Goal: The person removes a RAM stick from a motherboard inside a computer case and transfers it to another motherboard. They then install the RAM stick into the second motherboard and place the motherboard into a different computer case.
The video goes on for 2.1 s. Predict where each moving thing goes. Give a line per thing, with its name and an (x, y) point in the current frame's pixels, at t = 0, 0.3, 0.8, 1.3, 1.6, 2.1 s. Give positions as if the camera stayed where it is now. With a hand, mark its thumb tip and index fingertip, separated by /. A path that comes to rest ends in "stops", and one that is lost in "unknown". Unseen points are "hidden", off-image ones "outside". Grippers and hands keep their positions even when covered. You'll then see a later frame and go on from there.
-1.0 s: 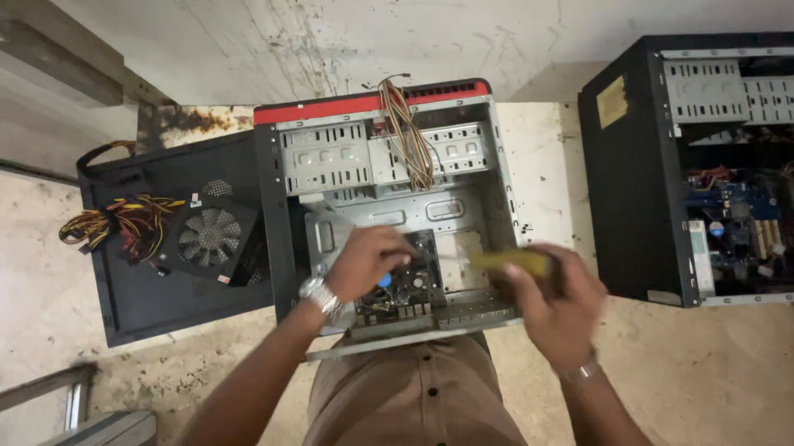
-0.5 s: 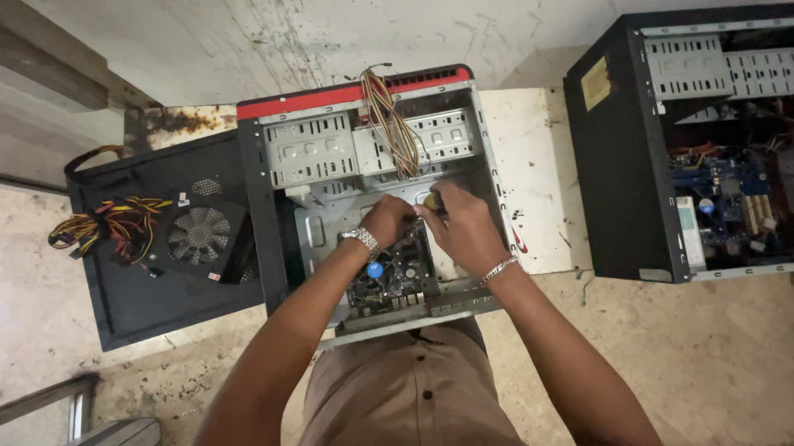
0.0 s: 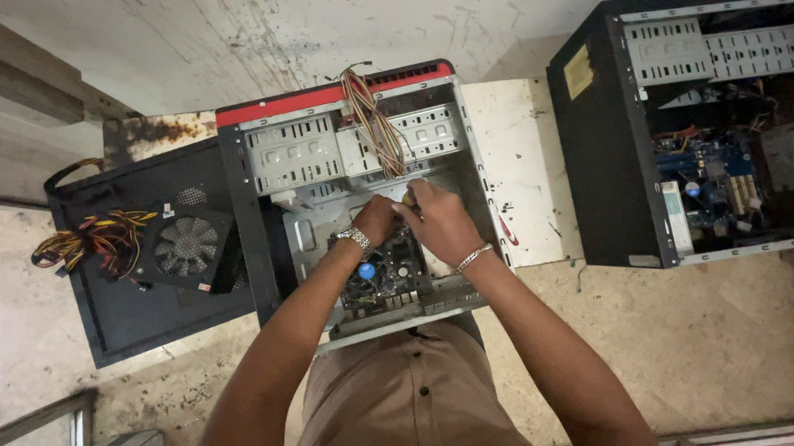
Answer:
yellow-handled screwdriver: (408, 201) (403, 202) (402, 202) (400, 201) (400, 208) (398, 218)
right hand: (400, 207)/(408, 190) (394, 212)/(401, 191) (392, 209)/(403, 188) (385, 212)/(407, 196) (382, 212)/(402, 199) (405, 199)/(405, 178)

